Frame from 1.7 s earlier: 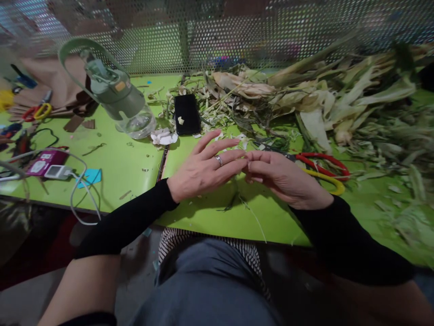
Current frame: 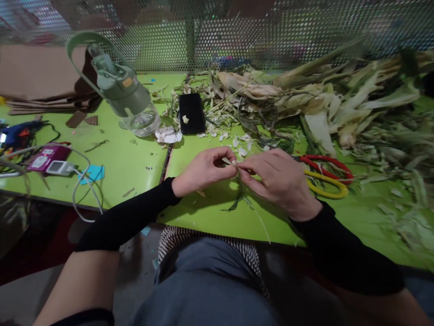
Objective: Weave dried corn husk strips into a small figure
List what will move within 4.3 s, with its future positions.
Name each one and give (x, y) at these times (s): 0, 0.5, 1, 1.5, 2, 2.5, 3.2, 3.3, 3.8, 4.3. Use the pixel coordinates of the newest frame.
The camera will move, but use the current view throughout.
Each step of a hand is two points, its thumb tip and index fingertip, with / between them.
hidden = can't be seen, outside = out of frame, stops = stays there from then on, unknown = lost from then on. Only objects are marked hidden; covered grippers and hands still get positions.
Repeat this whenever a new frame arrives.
small pale corn husk figure: (235, 165) (235, 164) (244, 157) (242, 162) (243, 162) (236, 159) (241, 154) (241, 151) (241, 148) (246, 149)
left hand: (236, 170)/(232, 168) (236, 166)/(232, 166) (241, 160)/(238, 153) (248, 166)/(249, 155) (250, 158)/(248, 163) (240, 150)/(233, 155) (210, 124)/(210, 129) (211, 127)/(212, 131) (215, 131)/(211, 137) (231, 129)/(217, 139)
right hand: (240, 168)/(237, 172) (239, 167)/(236, 173) (249, 153)/(256, 160) (245, 161)/(250, 166) (248, 159)/(249, 168) (234, 168)/(232, 160) (269, 140)/(271, 143) (264, 142)/(264, 146) (265, 147)/(266, 151) (278, 135)/(278, 139)

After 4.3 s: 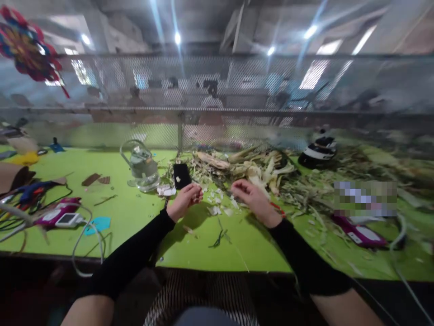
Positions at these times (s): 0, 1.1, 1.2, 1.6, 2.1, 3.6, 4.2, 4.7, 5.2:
small pale corn husk figure: (216, 197) (209, 192) (211, 187) (216, 186) (215, 187) (214, 196) (211, 191) (217, 196) (217, 188)
left hand: (205, 185)/(199, 191) (205, 179)/(198, 183) (204, 176)/(199, 178) (215, 181)/(212, 183) (214, 184)/(212, 187) (206, 189)/(208, 194) (208, 185)/(206, 188) (214, 193)/(211, 195) (214, 183)/(213, 185)
right hand: (229, 188)/(231, 190) (214, 189)/(213, 192) (212, 187)/(212, 189) (218, 185)/(218, 186) (218, 185)/(218, 187) (214, 189)/(213, 192) (212, 189)/(212, 193) (213, 188)/(218, 192) (213, 187)/(218, 188)

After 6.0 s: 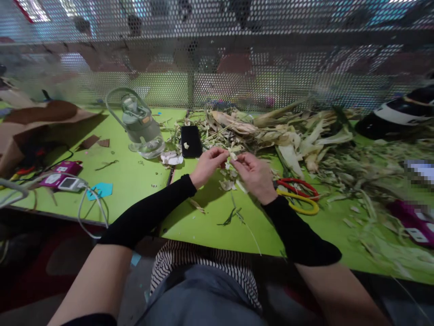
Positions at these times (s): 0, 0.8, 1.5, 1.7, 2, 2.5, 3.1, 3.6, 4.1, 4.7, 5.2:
left hand: (229, 152)/(227, 156) (234, 161)/(233, 163) (230, 162)/(233, 160) (235, 162)/(232, 161) (234, 165)/(234, 165) (233, 163)/(234, 164) (232, 162)/(233, 163) (236, 162)/(233, 164) (228, 157)/(223, 156) (235, 163)/(228, 162) (239, 169)/(232, 167)

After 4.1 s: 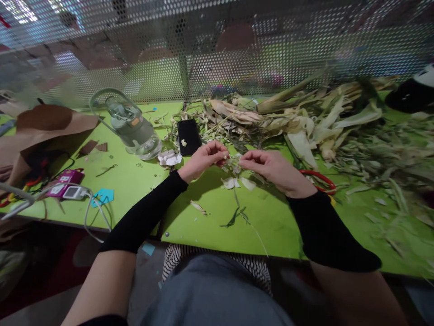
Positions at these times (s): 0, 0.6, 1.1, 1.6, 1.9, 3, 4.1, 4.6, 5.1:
small pale corn husk figure: (234, 163) (237, 164) (238, 166) (237, 177) (240, 174) (236, 172) (239, 180) stops
left hand: (228, 152)/(223, 153) (236, 159)/(229, 158) (241, 167)/(233, 164) (239, 176)/(236, 175) (240, 170)/(237, 170) (234, 165)/(231, 164) (238, 177)/(236, 176) stops
right hand: (234, 163)/(239, 167) (239, 156)/(244, 160) (237, 157)/(242, 162) (234, 158)/(239, 161) (240, 154)/(239, 152) (236, 171)/(236, 163) (237, 177)/(241, 182) (243, 182)/(247, 185) (240, 174)/(246, 180)

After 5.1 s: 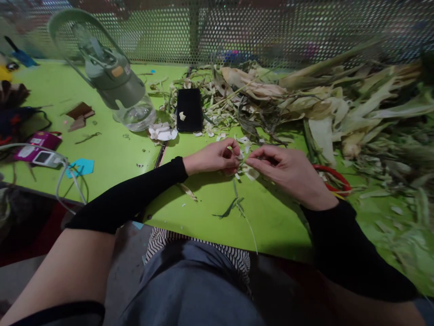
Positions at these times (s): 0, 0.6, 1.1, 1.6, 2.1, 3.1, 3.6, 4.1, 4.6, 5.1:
small pale corn husk figure: (242, 166) (243, 165) (244, 165) (244, 162) (241, 163) (237, 156) (240, 161) (238, 154) (239, 160) (236, 163)
left hand: (239, 163)/(237, 159) (240, 163)/(238, 162) (243, 162)/(236, 163) (242, 162)/(236, 162) (242, 163)/(235, 162) (232, 160)/(236, 155) (230, 157)/(236, 157) (227, 157)/(237, 148) (231, 158)/(239, 153) (229, 158)/(230, 159)
right hand: (244, 159)/(250, 166) (251, 158)/(259, 164) (249, 152)/(249, 150) (249, 155)/(249, 157) (242, 164)/(244, 169) (237, 158)/(238, 157) (238, 159)/(237, 167) (239, 158)/(238, 160) (240, 161)/(238, 163) (236, 165)/(232, 161)

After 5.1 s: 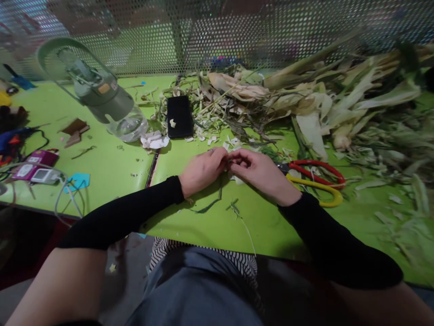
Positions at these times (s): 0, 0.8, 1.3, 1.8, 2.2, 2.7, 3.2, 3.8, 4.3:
small pale corn husk figure: (229, 165) (227, 164) (228, 164) (228, 167) (227, 165) (225, 156) (230, 157) (227, 161) (230, 153)
left hand: (222, 160)/(222, 161) (223, 162)/(222, 163) (222, 163)/(221, 165) (224, 165)/(225, 165) (220, 160)/(219, 163) (215, 151)/(213, 155) (230, 143)/(223, 146) (226, 151)/(222, 155) (227, 149)/(226, 149)
right hand: (227, 166)/(224, 162) (227, 165)/(230, 168) (228, 166)/(232, 170) (228, 167)/(232, 172) (230, 169)/(235, 174) (233, 163)/(240, 170) (237, 156)/(242, 161) (230, 158)/(235, 165) (234, 156)/(236, 162)

